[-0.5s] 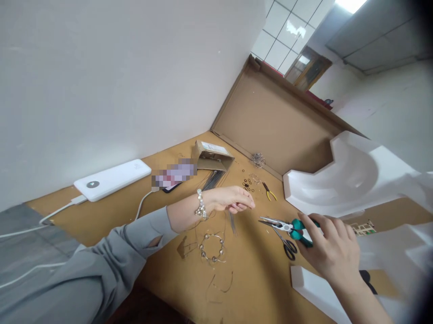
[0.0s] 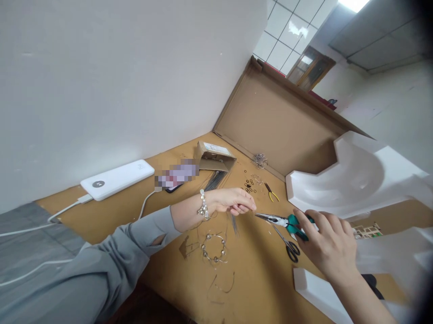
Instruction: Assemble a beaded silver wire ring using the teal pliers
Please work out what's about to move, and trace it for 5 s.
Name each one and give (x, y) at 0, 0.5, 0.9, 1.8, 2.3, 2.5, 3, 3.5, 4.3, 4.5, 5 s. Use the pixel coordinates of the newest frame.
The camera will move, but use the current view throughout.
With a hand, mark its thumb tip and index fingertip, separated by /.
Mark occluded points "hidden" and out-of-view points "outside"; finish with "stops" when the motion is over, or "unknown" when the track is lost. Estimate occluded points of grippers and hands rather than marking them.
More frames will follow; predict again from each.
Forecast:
teal-handled pliers: (289, 223) (287, 224) (285, 225) (290, 232) (281, 233) (285, 232) (285, 231) (284, 230) (284, 230) (285, 229) (284, 236)
left hand: (258, 212)/(249, 209) (257, 211)/(248, 209) (258, 211)/(252, 209) (254, 211)/(251, 211) (257, 213)/(247, 210) (259, 213)/(247, 213) (258, 214)/(248, 215) (260, 215)/(247, 216) (261, 216)/(247, 216) (261, 212)/(249, 213) (262, 215)/(254, 219)
right hand: (298, 223)/(296, 213) (296, 223)/(293, 214) (295, 227)/(292, 220) (294, 238)/(295, 229) (291, 233)/(287, 221) (295, 231)/(290, 218) (298, 230)/(291, 218) (300, 230)/(290, 218) (301, 231)/(290, 219) (298, 231)/(290, 221) (285, 242)/(290, 242)

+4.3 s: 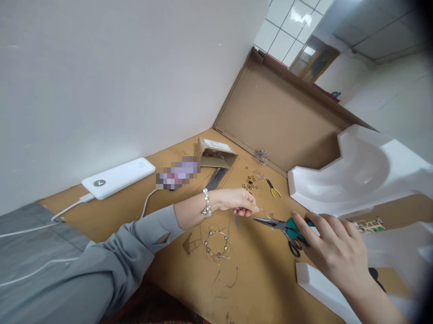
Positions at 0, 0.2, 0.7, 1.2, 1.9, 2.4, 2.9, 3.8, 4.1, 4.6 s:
teal-handled pliers: (288, 227) (289, 226) (288, 232) (278, 232) (261, 245) (269, 243) stops
short silver wire piece: (258, 212) (258, 210) hidden hidden (266, 214) (249, 219) (245, 226) (235, 229) stops
left hand: (264, 213)/(250, 213) (265, 209)/(252, 210) (265, 211)/(257, 215) (258, 208)/(251, 211) (265, 216)/(255, 217) (248, 221)/(242, 224) (226, 219)/(219, 221) (235, 222)/(230, 229) (235, 223)/(230, 230) (235, 227)/(231, 233)
right hand: (305, 228)/(295, 216) (302, 227)/(294, 217) (289, 238)/(294, 238) (279, 237)/(285, 234) (260, 248)/(265, 243) (250, 219)/(246, 223) (246, 225)/(244, 230) (239, 232)/(236, 233) stops

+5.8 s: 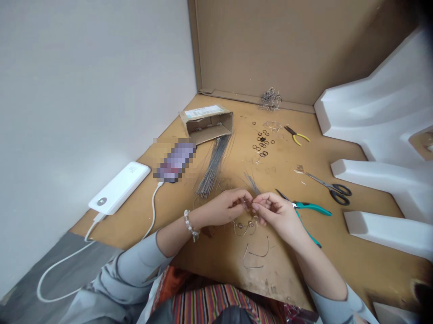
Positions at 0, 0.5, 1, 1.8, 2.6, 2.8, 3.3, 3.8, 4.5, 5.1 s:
beaded silver wire ring: (245, 219) (244, 210) (243, 200) (246, 203) (246, 208) (247, 207) (244, 207) (240, 207) stops
left hand: (250, 206)/(252, 209) (247, 190)/(246, 197) (241, 182)/(242, 187) (244, 187)/(246, 189) (249, 195)/(251, 199) (248, 194)/(250, 198) (247, 191)/(250, 195) (244, 188)/(246, 196) stops
right hand: (252, 205)/(254, 205) (266, 192)/(267, 187) (252, 203)/(250, 203) (257, 197)/(256, 202) (253, 200)/(253, 206) (253, 203)/(252, 200) (255, 201)/(251, 199) (251, 203)/(247, 201) stops

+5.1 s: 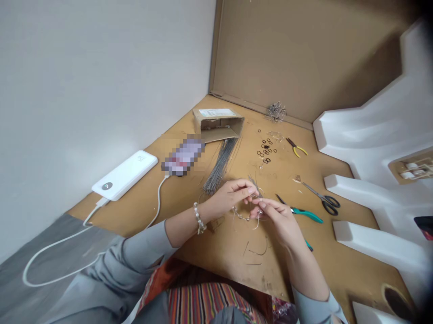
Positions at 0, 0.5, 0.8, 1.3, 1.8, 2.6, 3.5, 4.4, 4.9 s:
teal-handled pliers: (296, 212) (296, 212) (296, 212) (293, 215) (297, 214) (293, 236) stops
beaded silver wire ring: (246, 208) (246, 207) (245, 206) (246, 212) (245, 217) (245, 224) (242, 225) stops
left hand: (256, 190)/(256, 197) (254, 187)/(257, 194) (252, 183)/(254, 190) (252, 188)/(253, 197) (253, 193)/(254, 201) (256, 203)/(256, 210) (256, 206)/(257, 214) (258, 211)/(258, 219) (258, 211)/(258, 219)
right hand: (259, 203)/(252, 202) (259, 202)/(250, 203) (284, 219)/(288, 202) (301, 233)/(296, 210) (304, 231)/(302, 221) (316, 260)/(289, 244) (324, 263)/(302, 240) (311, 254)/(297, 233) (317, 258)/(298, 240)

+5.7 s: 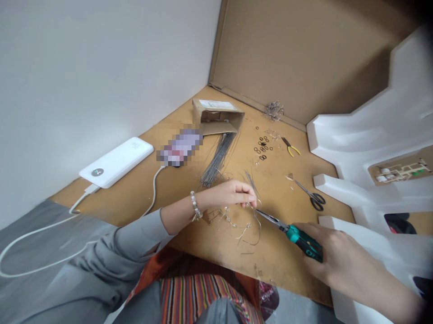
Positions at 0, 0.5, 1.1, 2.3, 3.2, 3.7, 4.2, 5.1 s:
teal-handled pliers: (290, 232) (289, 234) (289, 233) (280, 227) (271, 195) (285, 199) (284, 202) (282, 222)
beaded silver wire ring: (240, 217) (241, 214) (243, 212) (242, 209) (246, 223) (253, 222) (252, 223) (247, 214)
left hand: (255, 199)/(255, 208) (256, 200)/(255, 209) (257, 198)/(257, 203) (256, 194)/(260, 199) (262, 203)/(257, 205) (257, 201)/(256, 204) (260, 204)/(255, 207) (255, 195)/(251, 200)
right hand: (313, 254)/(294, 240) (312, 257)/(291, 243) (307, 254)/(288, 240) (297, 245)/(283, 228) (260, 206)/(264, 203) (272, 207)/(276, 204) (270, 209)/(273, 206) (286, 229)/(288, 226)

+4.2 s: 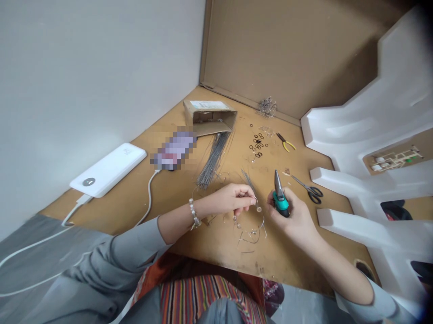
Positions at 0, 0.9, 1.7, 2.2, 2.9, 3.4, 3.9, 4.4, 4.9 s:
teal-handled pliers: (280, 199) (280, 218) (280, 213) (276, 211) (277, 212) (279, 212) (279, 210) (276, 212) (275, 210)
beaded silver wire ring: (250, 221) (244, 213) (244, 211) (243, 209) (245, 208) (245, 206) stops
left hand: (256, 202)/(253, 205) (252, 194)/(248, 198) (253, 192)/(245, 196) (252, 191)/(245, 195) (254, 193)/(247, 193) (253, 192)/(246, 192) (248, 194)/(247, 192) stops
right hand: (267, 206)/(270, 203) (284, 225)/(286, 222) (283, 218)/(285, 215) (281, 216)/(283, 212) (283, 217)/(285, 214) (286, 217)/(289, 215) (285, 216)/(286, 211) (284, 216)/(289, 217) (282, 213)/(288, 216)

